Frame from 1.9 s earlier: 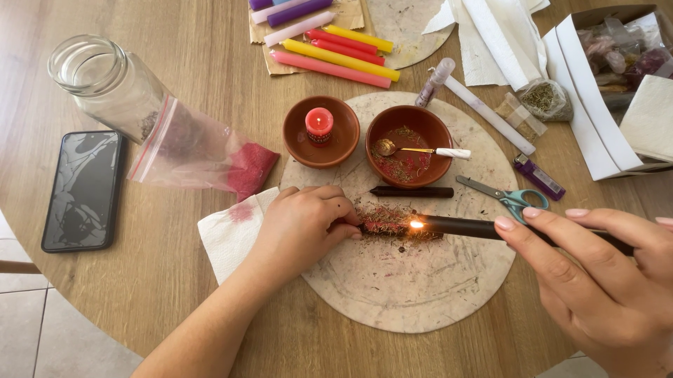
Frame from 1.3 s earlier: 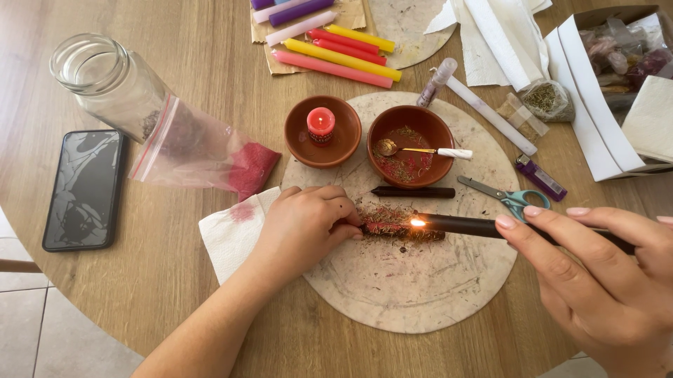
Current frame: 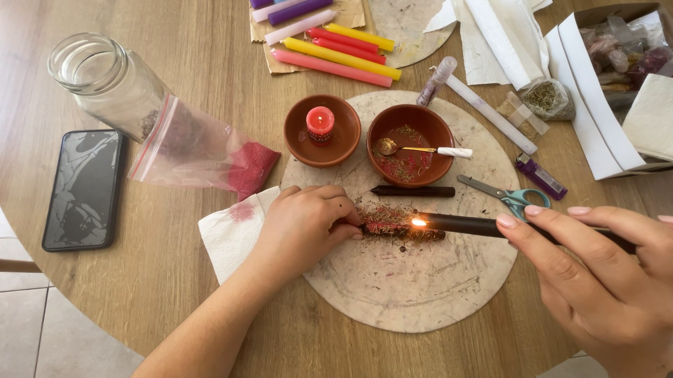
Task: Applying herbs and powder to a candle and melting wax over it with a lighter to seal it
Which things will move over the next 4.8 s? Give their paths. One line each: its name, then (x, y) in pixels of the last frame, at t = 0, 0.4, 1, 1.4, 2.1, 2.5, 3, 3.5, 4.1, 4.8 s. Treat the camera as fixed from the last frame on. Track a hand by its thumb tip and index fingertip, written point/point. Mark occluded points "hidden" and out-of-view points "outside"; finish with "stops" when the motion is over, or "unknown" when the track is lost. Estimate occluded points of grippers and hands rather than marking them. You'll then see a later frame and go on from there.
long black taper candle: (523, 230) (520, 230) (518, 231) (517, 229) (515, 228) (510, 227) (513, 229) (512, 228) (510, 225) (507, 226)
right hand: (548, 232)/(507, 219) (548, 231)/(505, 221) (537, 236)/(498, 220) (527, 229)/(497, 218) (521, 230)/(496, 218) (538, 234)/(490, 219) (522, 231)/(494, 217) stops

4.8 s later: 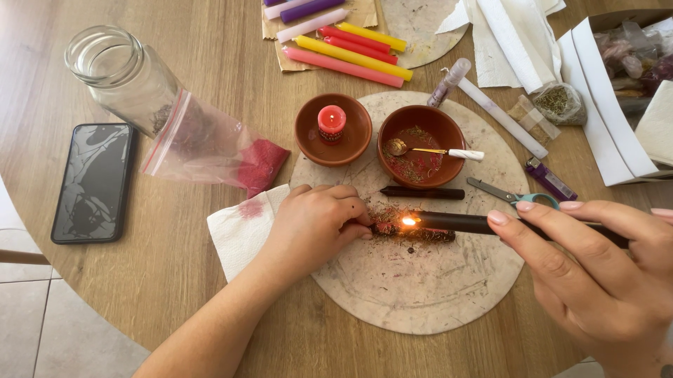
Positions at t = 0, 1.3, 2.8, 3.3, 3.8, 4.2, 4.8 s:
right hand: (530, 228)/(500, 216) (535, 229)/(497, 215) (519, 223)/(493, 214) (522, 225)/(494, 213) (538, 230)/(489, 214) stops

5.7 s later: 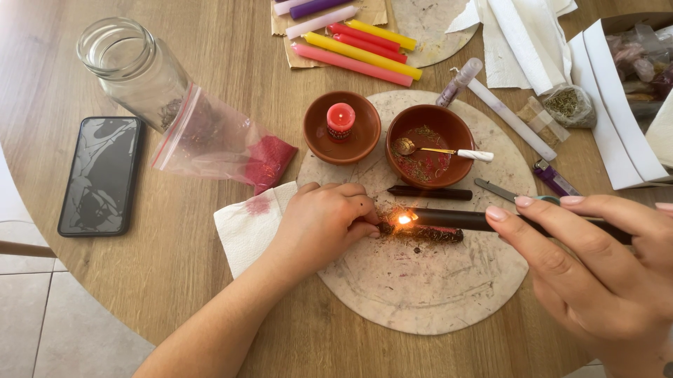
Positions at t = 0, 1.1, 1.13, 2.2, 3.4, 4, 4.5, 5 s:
long black taper candle: (522, 224) (568, 233) (569, 233) (569, 236) (584, 241) (589, 244) (595, 244) (557, 268)
right hand: (524, 222)/(496, 213) (588, 235)/(544, 220) (591, 236)/(547, 222) (585, 241)/(572, 228) (600, 248)/(591, 233) (608, 256)/(598, 237) (610, 255)/(602, 236) (536, 271)/(523, 251)

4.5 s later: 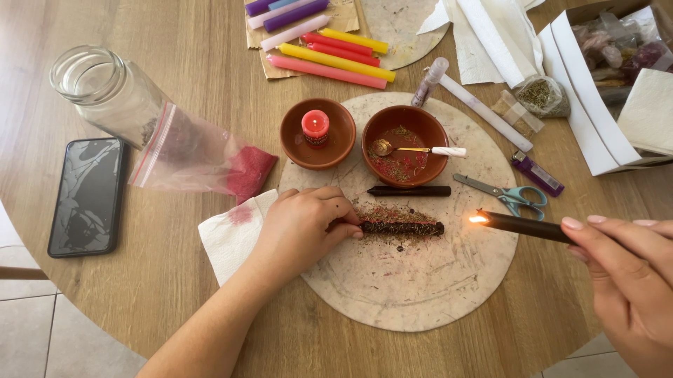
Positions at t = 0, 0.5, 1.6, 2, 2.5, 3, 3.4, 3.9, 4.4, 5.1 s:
long black taper candle: (557, 233) (530, 259) (515, 243) (534, 248) stops
right hand: (584, 242)/(574, 224) (519, 262)/(506, 243) (490, 248)/(492, 233) (471, 242)/(462, 228) (461, 252)/(447, 235) (464, 252)/(447, 233) (465, 254)/(449, 233) (469, 255)/(447, 234) (468, 262)/(448, 237) (450, 177)/(463, 135)

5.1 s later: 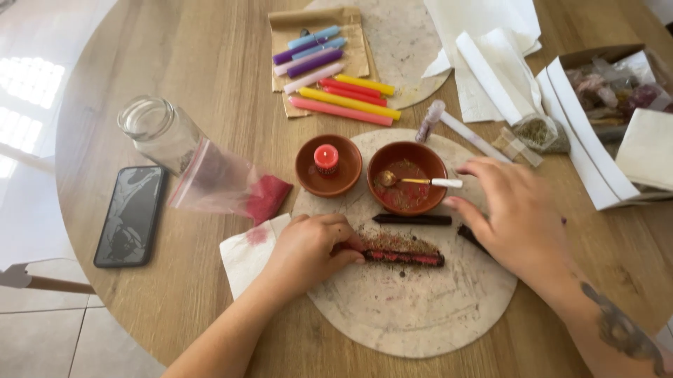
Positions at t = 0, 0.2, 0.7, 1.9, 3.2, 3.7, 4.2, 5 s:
herb-coated black candle: (403, 257) (404, 257) (405, 254) (365, 180) (387, 203) (417, 246) (417, 265) (416, 267)
gold spoon with white handle: (421, 182) (421, 178) (436, 189) stops
left hand: (363, 258)/(356, 251) (363, 258)/(356, 251) (368, 254)/(359, 246) (310, 194)/(309, 193) (333, 212)/(332, 208) (372, 245)/(371, 244) (375, 261)/(369, 254) (373, 265)/(366, 259)
right hand: (447, 205)/(459, 168) (434, 186)/(431, 171) (478, 191)/(448, 178) (379, 314)/(388, 242) (426, 309)/(426, 240) (457, 260)/(460, 239) (466, 265)/(462, 241) (430, 241)/(436, 231)

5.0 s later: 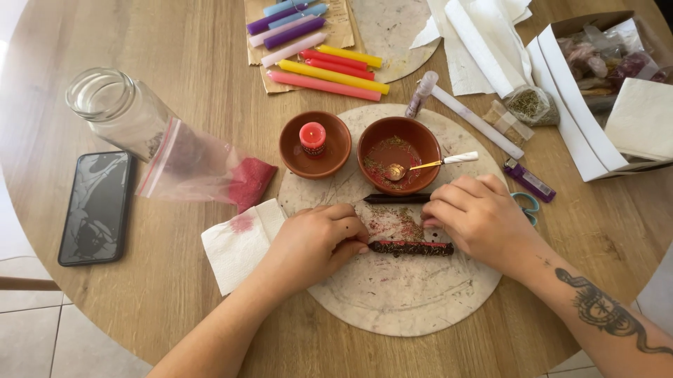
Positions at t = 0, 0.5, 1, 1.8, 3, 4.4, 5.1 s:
right hand: (423, 221)/(429, 211) (423, 213)/(432, 211) (470, 214)/(424, 210) (419, 235)/(404, 214) (442, 215)/(432, 212) (420, 225)/(422, 224) (431, 213)/(432, 214)

